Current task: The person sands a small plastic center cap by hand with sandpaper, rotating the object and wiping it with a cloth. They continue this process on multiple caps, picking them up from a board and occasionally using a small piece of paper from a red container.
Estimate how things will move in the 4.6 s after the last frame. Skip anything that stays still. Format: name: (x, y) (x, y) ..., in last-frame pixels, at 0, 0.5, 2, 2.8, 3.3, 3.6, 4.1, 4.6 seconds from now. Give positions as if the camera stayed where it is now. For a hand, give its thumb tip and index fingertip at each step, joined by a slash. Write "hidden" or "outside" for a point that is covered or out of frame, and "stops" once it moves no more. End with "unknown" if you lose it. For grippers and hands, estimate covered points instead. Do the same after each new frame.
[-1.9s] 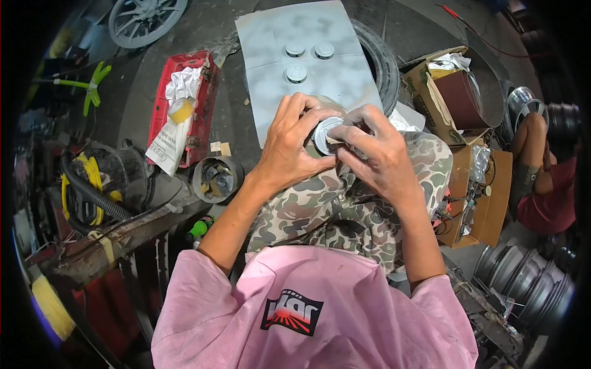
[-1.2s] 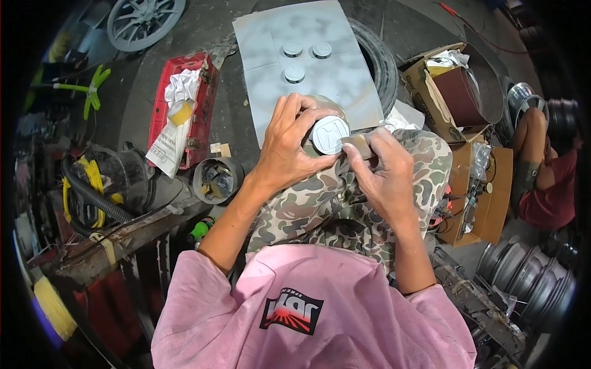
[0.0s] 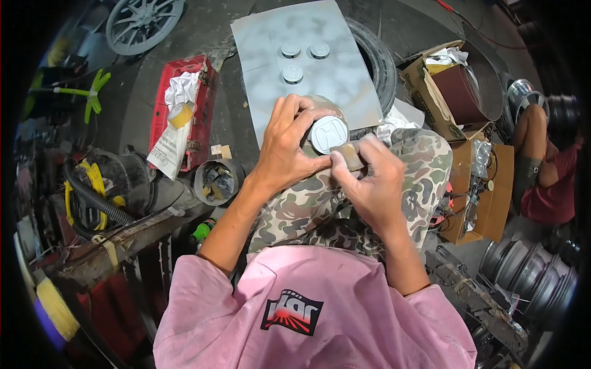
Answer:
gray plastic center cap: (329, 135) (329, 135) (329, 135) (329, 136) (323, 143) (326, 139) (314, 126) (315, 101)
folded piece of sandpaper: (347, 156) (339, 161) (368, 142) (354, 130) (332, 120) (340, 127) (366, 120) (360, 112)
left hand: (330, 152)/(332, 115) (324, 150)/(332, 116) (329, 151)/(332, 116) (328, 151)/(333, 114) (326, 158)/(329, 117) (325, 157)/(323, 117) (321, 146)/(313, 102) (323, 113)/(314, 78)
right hand: (337, 157)/(349, 154) (329, 159)/(338, 156) (359, 144)/(366, 140) (342, 135)/(352, 124) (335, 145)/(334, 134) (342, 140)/(347, 129) (359, 121)/(361, 114) (354, 119)/(361, 123)

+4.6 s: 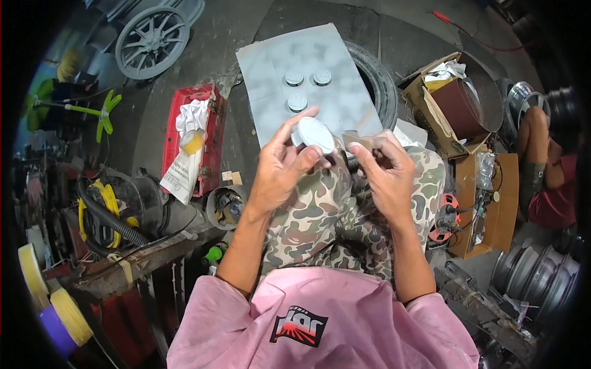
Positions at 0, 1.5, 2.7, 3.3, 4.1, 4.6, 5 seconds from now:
gray plastic center cap: (314, 136) (357, 129) (358, 139) (358, 139) (362, 136) (361, 141) (356, 136)
folded piece of sandpaper: (356, 142) (378, 130) (386, 142) (384, 139) (376, 142) (383, 138) (379, 150)
left hand: (320, 148)/(313, 112) (342, 102)/(369, 119) (352, 115)/(368, 132) (345, 117)/(363, 132) (353, 119)/(373, 126) (350, 112)/(369, 125) (347, 111)/(370, 124)
right hand: (352, 150)/(358, 152) (366, 151)/(368, 123) (374, 158)/(380, 131) (364, 149)/(364, 126) (359, 150)/(362, 126) (373, 147)/(375, 127) (368, 168)/(370, 142)

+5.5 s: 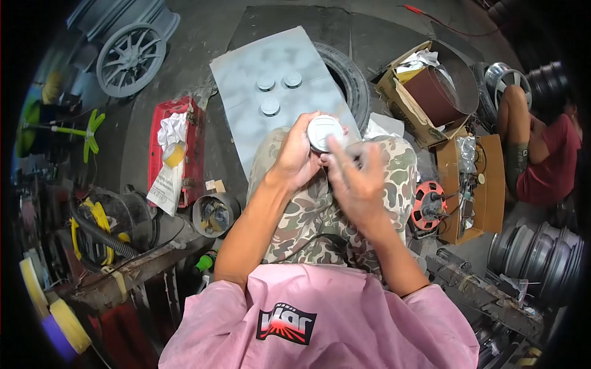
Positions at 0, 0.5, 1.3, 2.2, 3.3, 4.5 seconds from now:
gray plastic center cap: (324, 133) (328, 136) (325, 137) (338, 144) (337, 132) (330, 132)
folded piece of sandpaper: (344, 147) (347, 140) (345, 150) (363, 138) (354, 156) (340, 163)
left hand: (320, 110)/(341, 117) (318, 116)/(338, 123) (311, 115)/(334, 123) (315, 108)/(342, 134) (326, 115)/(333, 110) (316, 106)/(330, 119)
right hand: (331, 163)/(328, 138) (329, 156)/(329, 129) (332, 169)/(335, 145) (349, 136)/(346, 121) (353, 146)/(340, 149) (339, 171)/(330, 149)

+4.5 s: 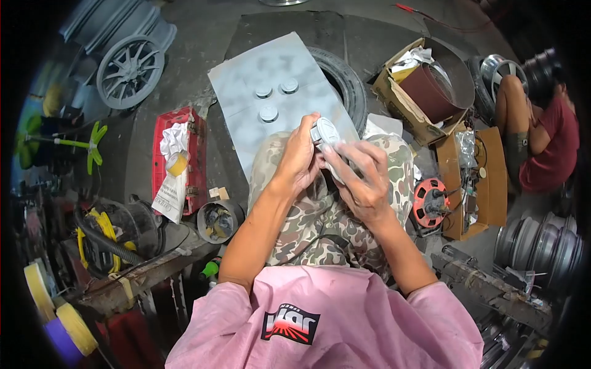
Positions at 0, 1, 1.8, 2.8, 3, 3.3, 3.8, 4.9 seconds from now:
gray plastic center cap: (325, 134) (314, 130) (316, 128) (294, 111) stops
gray plastic center cap: (289, 86) (289, 86) (289, 86) (289, 86) (289, 86) (290, 82) (295, 129) (297, 148)
folded piece of sandpaper: (336, 164) (355, 135) (335, 146) (364, 116) (368, 105) (367, 94) (344, 122) (301, 159)
left hand: (310, 110)/(324, 122) (296, 111)/(327, 117) (285, 107)/(315, 107) (303, 114)/(294, 111) (302, 102)/(292, 86) (297, 89)/(292, 74) (300, 154)/(296, 115) (302, 167)/(302, 134)
right hand: (336, 172)/(325, 151) (347, 142)/(346, 124) (327, 154)/(324, 136) (350, 113)/(356, 119) (355, 104)/(360, 111) (364, 98)/(359, 98) (342, 128)/(339, 120) (296, 169)/(287, 142)

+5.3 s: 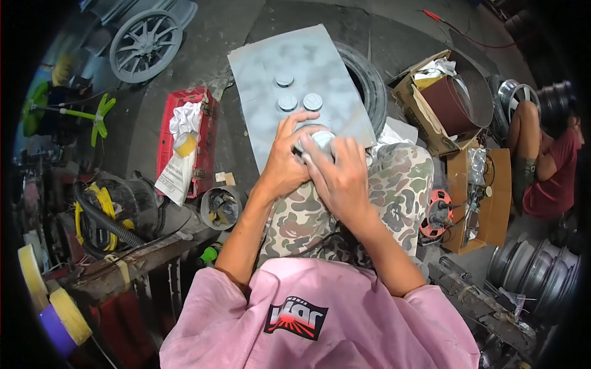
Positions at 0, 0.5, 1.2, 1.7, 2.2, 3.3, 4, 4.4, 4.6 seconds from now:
folded piece of sandpaper: (318, 152) (320, 156) (342, 142) (345, 157) (324, 165) (329, 171) (321, 169) (321, 141) (326, 144)
right hand: (310, 170)/(305, 143) (318, 158)/(317, 135) (332, 155)/(330, 132) (337, 167)/(333, 146) (317, 173)/(313, 150) (343, 188)/(322, 162) (321, 183)/(309, 154) (323, 158)/(316, 129) (323, 167)/(319, 140)

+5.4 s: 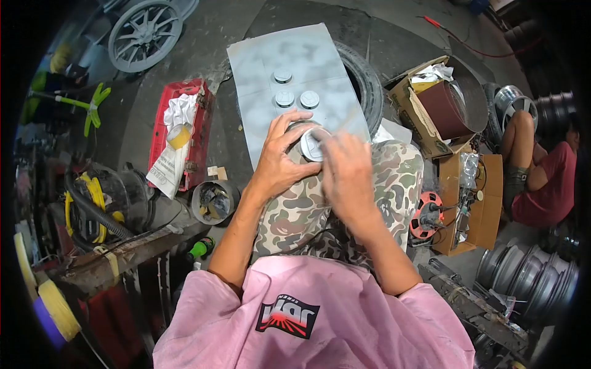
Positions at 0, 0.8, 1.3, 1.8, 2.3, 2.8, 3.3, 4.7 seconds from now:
gray plastic center cap: (316, 144) (318, 143) (314, 145) (287, 136) (313, 147) (311, 150) (310, 151) (315, 146)
folded piece of sandpaper: (328, 138) (332, 158) (312, 160) (356, 150) (345, 141) (342, 143) (343, 144) (345, 139)
left hand: (320, 165)/(317, 129) (320, 166)/(318, 130) (317, 163)/(316, 128) (299, 155)/(288, 103) (317, 157)/(308, 146) (311, 163)/(304, 150) (312, 165)/(304, 148) (317, 156)/(316, 140)
right hand: (325, 157)/(319, 131) (332, 175)/(325, 149) (318, 177)/(311, 152) (349, 153)/(353, 148) (343, 147)/(341, 136) (333, 151)/(326, 140) (333, 150)/(327, 140) (338, 143)/(332, 132)

